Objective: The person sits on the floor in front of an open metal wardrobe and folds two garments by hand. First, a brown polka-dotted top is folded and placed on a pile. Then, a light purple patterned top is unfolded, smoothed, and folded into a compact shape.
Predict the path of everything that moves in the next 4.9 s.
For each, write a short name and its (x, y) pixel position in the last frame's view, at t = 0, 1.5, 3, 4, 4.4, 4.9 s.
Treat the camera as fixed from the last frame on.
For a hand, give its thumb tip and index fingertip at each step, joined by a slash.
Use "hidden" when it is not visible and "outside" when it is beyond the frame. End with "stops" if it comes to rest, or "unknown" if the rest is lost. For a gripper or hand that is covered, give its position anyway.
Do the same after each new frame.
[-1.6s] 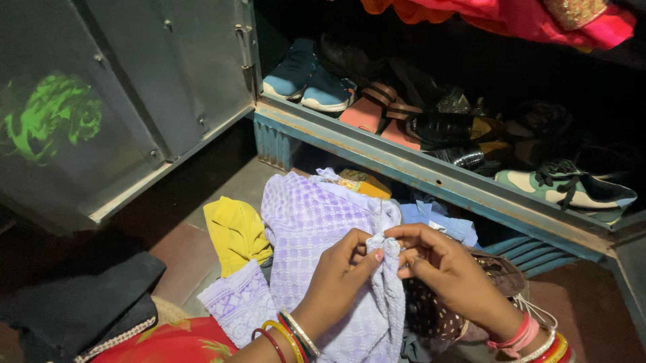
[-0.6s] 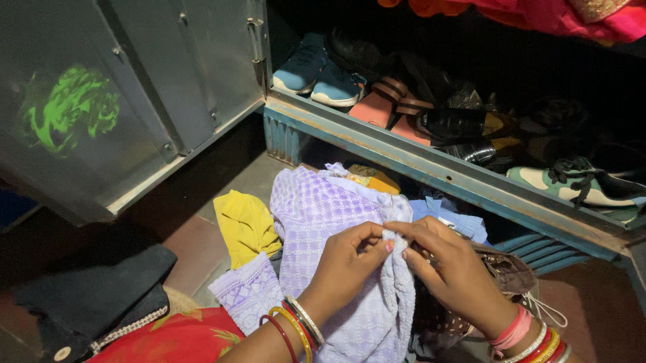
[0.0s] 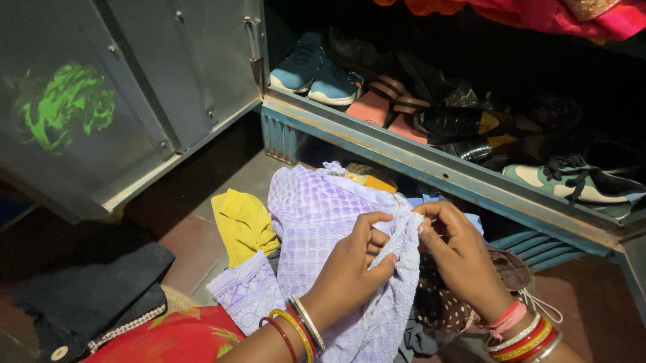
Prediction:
light purple patterned top: (323, 242) (317, 238) (323, 231) (322, 232) (396, 215) (373, 233)
left hand: (396, 261)/(393, 227) (390, 266)/(382, 221) (379, 264)/(383, 228) (387, 267)/(401, 237) (397, 288)/(395, 260) (320, 225)/(318, 208)
right hand: (419, 228)/(415, 218) (415, 248)/(401, 219) (417, 241)/(414, 212) (439, 219)/(432, 203) (544, 175)/(544, 168) (486, 197)/(481, 184)

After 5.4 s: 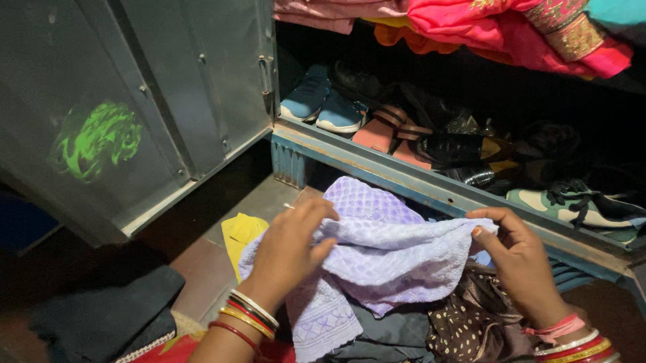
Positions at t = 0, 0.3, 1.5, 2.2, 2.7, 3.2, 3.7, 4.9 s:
light purple patterned top: (373, 257) (373, 260) (377, 257) (520, 136) outside (535, 15) (427, 109) (363, 202)
left hand: (336, 240)/(333, 221) (358, 252)/(358, 238) (347, 251)/(350, 236) (308, 137)/(305, 123) (275, 45)/(295, 21) outside outside (283, 51)/(292, 36)
right hand: (476, 231)/(469, 219) (474, 234)/(468, 220) (469, 229)/(459, 222) outside unknown

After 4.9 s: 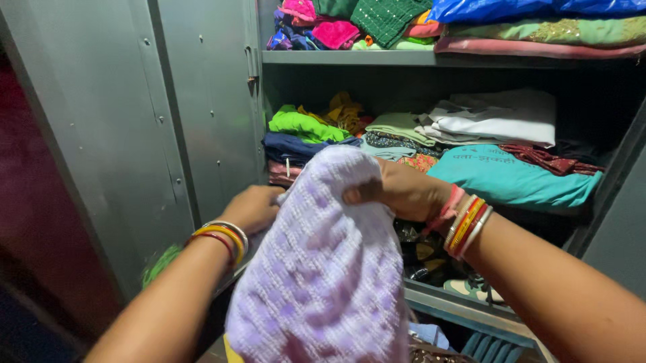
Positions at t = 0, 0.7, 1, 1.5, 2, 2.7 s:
light purple patterned top: (321, 272) (330, 255) (344, 288) (302, 210) (324, 273) (348, 350)
left hand: (282, 209)/(285, 200) (290, 186)/(319, 186) (307, 201)/(323, 187) (322, 258)/(331, 239) (312, 312)/(312, 300) (257, 332)/(264, 346)
right hand: (346, 198)/(324, 179) (334, 158)/(319, 161) (333, 195)/(321, 188) (341, 176)/(326, 163) (413, 255)/(392, 241) (426, 353)/(411, 347)

